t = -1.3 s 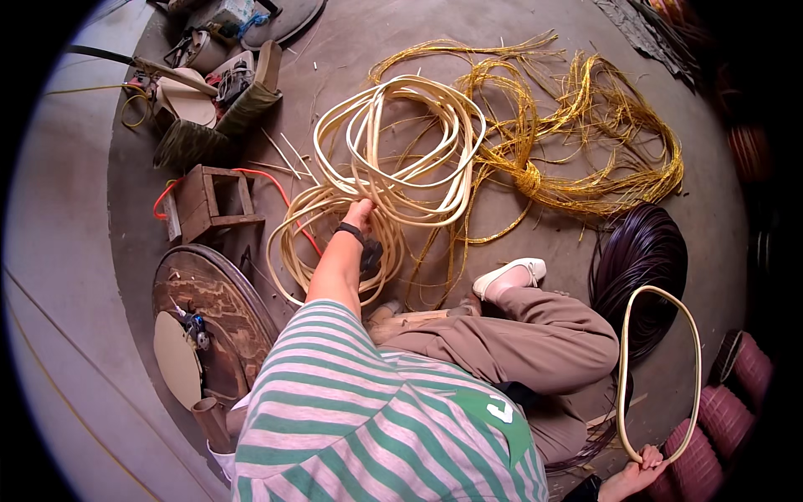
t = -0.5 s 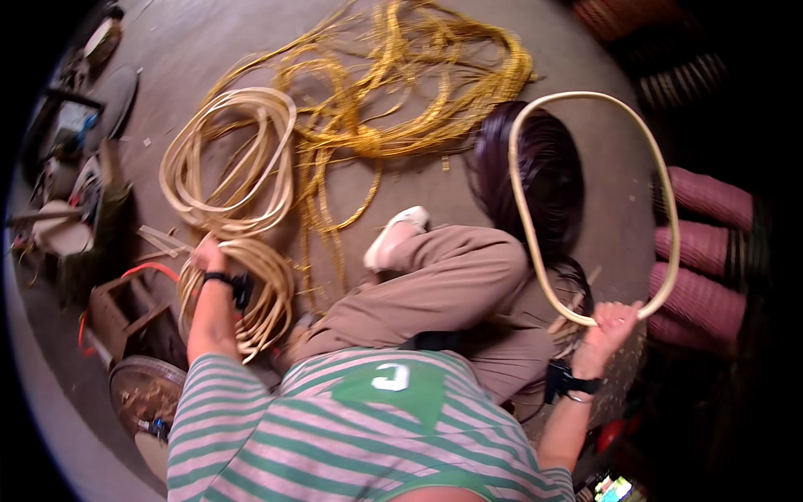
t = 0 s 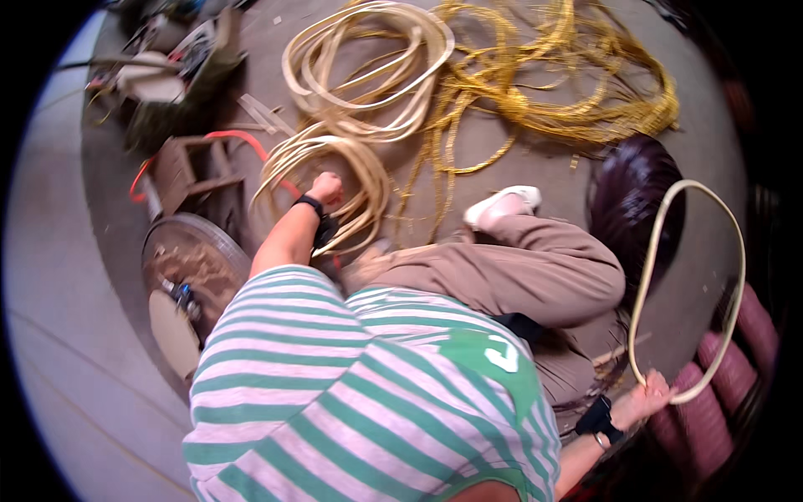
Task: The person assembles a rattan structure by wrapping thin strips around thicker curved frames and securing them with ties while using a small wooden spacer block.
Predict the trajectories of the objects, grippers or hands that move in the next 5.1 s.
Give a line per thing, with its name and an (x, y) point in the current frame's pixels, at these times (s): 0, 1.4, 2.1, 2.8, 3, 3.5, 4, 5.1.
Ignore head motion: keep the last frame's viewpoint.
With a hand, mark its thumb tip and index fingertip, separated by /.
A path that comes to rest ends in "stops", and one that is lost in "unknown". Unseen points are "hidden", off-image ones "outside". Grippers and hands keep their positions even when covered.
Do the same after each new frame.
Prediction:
larger cream rattan hoop: (688, 291) (683, 314) (684, 335) (667, 395) (672, 380) (588, 274) (570, 253) (603, 297)
smaller cream rattan hoop: hidden (253, 186) outside (725, 104) (755, 163) (685, 206) (660, 176) (624, 177)
left hand: (338, 184)/(343, 188) (307, 139)/(303, 140) (548, 15)/(532, 4) (693, 177)/(691, 172) (705, 210)/(704, 213) (626, 203)/(632, 209) (608, 170)/(612, 177) (573, 154)/(573, 152)
right hand: (667, 382)/(659, 393) (660, 398)/(664, 401) (667, 408)/(648, 409) (632, 453)/(618, 451) (640, 437)/(628, 433) (578, 319)/(571, 313) (539, 268)/(535, 271) (553, 314)/(551, 304)

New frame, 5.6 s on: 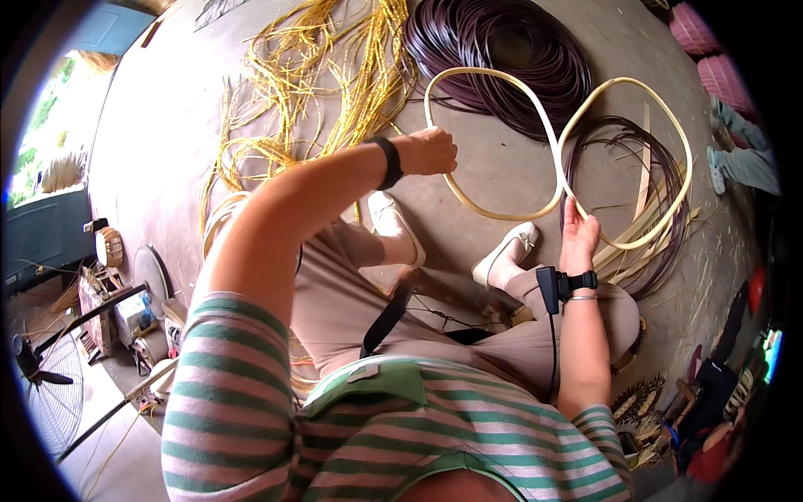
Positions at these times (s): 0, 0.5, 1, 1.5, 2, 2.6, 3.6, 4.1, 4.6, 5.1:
larger cream rattan hoop: (625, 163) (583, 177) (582, 184) (594, 182) (591, 175) (619, 174) (471, 177) (462, 177) (469, 172) (479, 168)
smaller cream rattan hoop: (494, 144) (465, 176) (472, 186) (479, 175) (478, 175) (443, 157) (473, 167) stops
left hand: (436, 165)/(434, 165) (426, 188)/(424, 171) (436, 215)/(430, 219) (448, 195)/(439, 205) (438, 196)/(438, 199) (487, 209)/(479, 191) (412, 202)/(413, 193) (406, 203)/(403, 194) (430, 192)/(429, 180) (454, 204)/(449, 203)
right hand: (588, 216)/(578, 204) (557, 230)/(546, 221) (561, 242)/(550, 234) (569, 236)/(560, 229) (562, 235)/(551, 226) (585, 228)/(575, 218) (506, 233)/(505, 237) (496, 235)/(496, 239) (532, 204)/(527, 204) (712, 299)/(705, 291)

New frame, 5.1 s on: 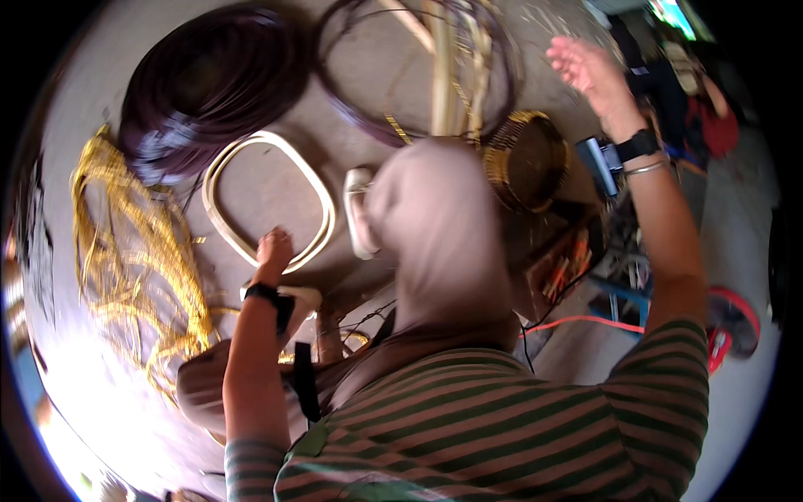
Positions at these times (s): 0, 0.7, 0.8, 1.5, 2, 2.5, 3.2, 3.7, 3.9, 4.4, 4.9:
bundle of orange-taped wooden spacer blocks: hidden (578, 255) (578, 255) (578, 255) (582, 255) (557, 195) (537, 201) (539, 246) (597, 198) (599, 194) (614, 194)
thin coiled rattan ties: hidden hidden hidden hidden hidden (549, 195) (524, 191) (468, 191) (515, 205) (524, 198) (533, 179)
left hand: (286, 234)/(284, 236) (277, 255)/(273, 243) (273, 261)/(269, 250) (274, 268)/(270, 259) (282, 229)/(279, 224) (487, 200)/(494, 188) (513, 211)/(506, 202) (439, 131)/(431, 151) (498, 176)/(492, 191) (505, 171)/(501, 180) (505, 207)/(496, 203)
right hand: (566, 41)/(552, 41) (565, 285)/(560, 293) (557, 280)/(554, 287) (555, 270)/(562, 273) (576, 262)/(585, 266) (539, 212)/(569, 186) (520, 219)/(548, 170) (510, 247)/(541, 200) (549, 216)/(540, 186) (558, 185)/(546, 164) (567, 173)/(560, 152)

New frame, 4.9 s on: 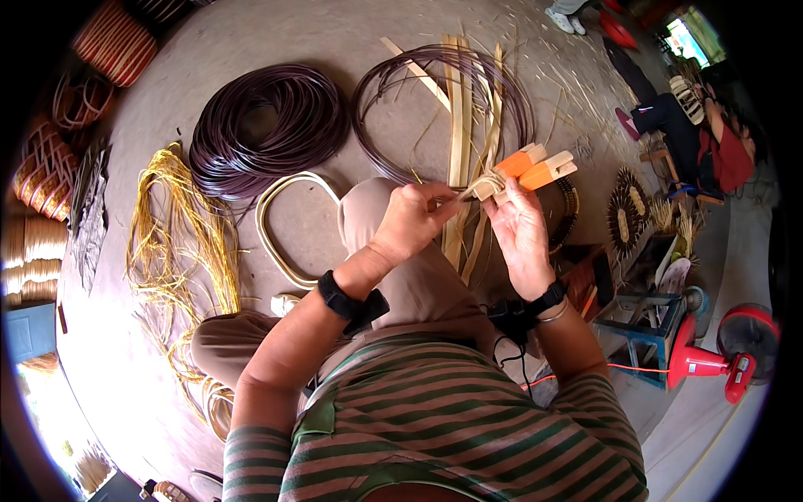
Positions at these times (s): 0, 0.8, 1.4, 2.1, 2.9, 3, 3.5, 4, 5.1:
bundle of orange-taped wooden spacer blocks: (524, 172) (585, 252) (588, 292) (582, 295) stops
thin coiled rattan ties: (483, 187) (446, 195) (448, 238) (448, 223) (492, 220) (500, 227) (433, 234) (430, 227) (430, 227)
left hand: (458, 206)/(455, 206) (451, 204)/(469, 212) (452, 213)/(458, 211) (449, 195)/(459, 191) (417, 179)/(414, 158) (366, 167)/(370, 158) (290, 248)/(292, 250) (294, 282)/(292, 271) (280, 296)/(279, 285)
right hand: (514, 180)/(509, 166) (576, 255)/(572, 251) (574, 301)/(574, 301) (575, 299)/(575, 304) (503, 216)/(496, 225) (509, 221)/(504, 229) (448, 231)/(440, 235) (440, 248)/(438, 252) (545, 315)/(553, 316)

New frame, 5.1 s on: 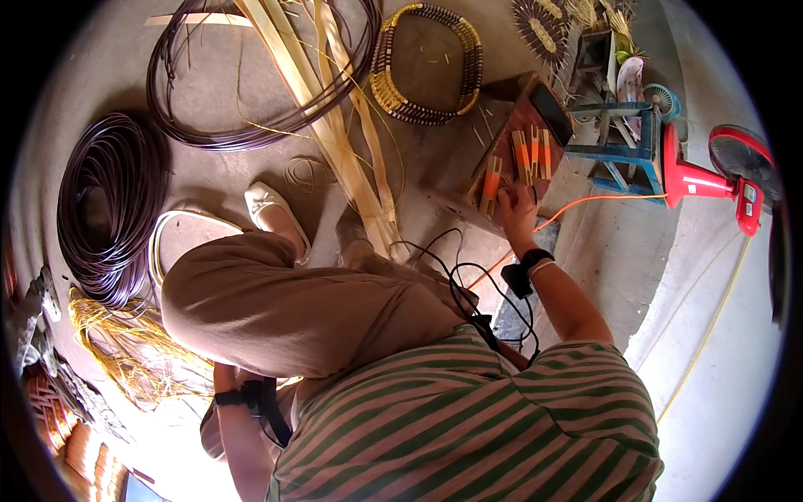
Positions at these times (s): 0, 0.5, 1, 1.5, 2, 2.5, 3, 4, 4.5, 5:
orange-taped wooden spacer block: (545, 153) (548, 152) (518, 161) (487, 151) (241, 148) (213, 185) (231, 197) (231, 206) (231, 210) (190, 202)
left hand: (231, 345)/(223, 335) (230, 320)/(222, 310) (222, 311)/(224, 309) (231, 277)/(234, 278) (259, 244)/(263, 242) (258, 249)/(263, 247) (261, 228)/(254, 232) (262, 235)/(257, 234) (259, 214)/(253, 220) (210, 209)/(225, 200)
right hand: (499, 194)/(509, 190) (530, 180)/(528, 178) (516, 141)/(512, 135) (488, 146)/(494, 141) (249, 139)/(248, 136) (225, 174)/(233, 174) (241, 192)/(241, 186) (248, 202)/(240, 194) (239, 187)/(244, 183) (229, 189)/(228, 194)

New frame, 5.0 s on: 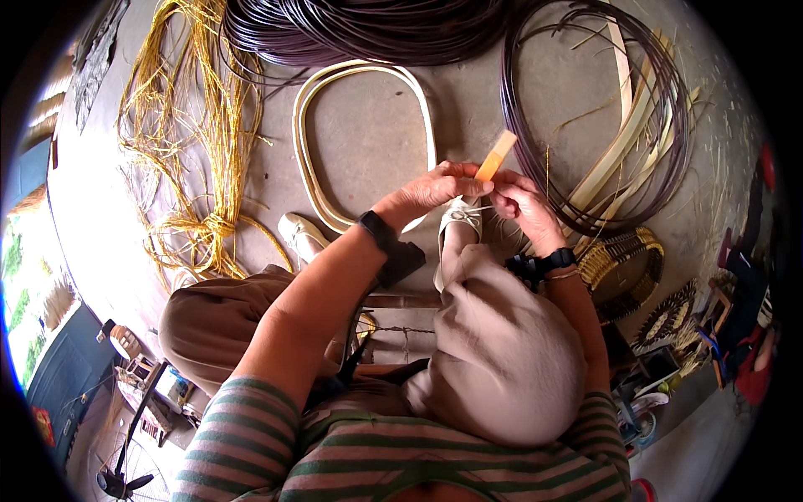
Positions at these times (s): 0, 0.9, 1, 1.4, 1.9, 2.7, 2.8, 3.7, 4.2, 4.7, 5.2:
orange-taped wooden spacer block: (494, 158) (453, 146) (459, 149) (465, 144) (472, 145) (449, 134) (452, 134) (531, 175) (549, 191) (543, 186) (475, 180)
left hand: (489, 185)/(491, 188) (459, 155)/(468, 173) (459, 157)/(468, 174) (464, 154)/(477, 169) (465, 154)/(473, 170) (451, 142)/(467, 154) (452, 143)/(467, 156) (417, 157)/(442, 178) (365, 182)/(403, 186) (453, 249)/(449, 234) (433, 217)/(424, 206)
right hand: (501, 184)/(494, 184) (476, 179)/(478, 181) (479, 177)/(478, 179) (487, 177)/(473, 169) (467, 209)/(468, 224) (527, 170)/(501, 164) (529, 168)/(505, 162) (546, 163)/(535, 159) (570, 182)/(555, 177) (559, 172)/(548, 169) (480, 172)/(485, 170)

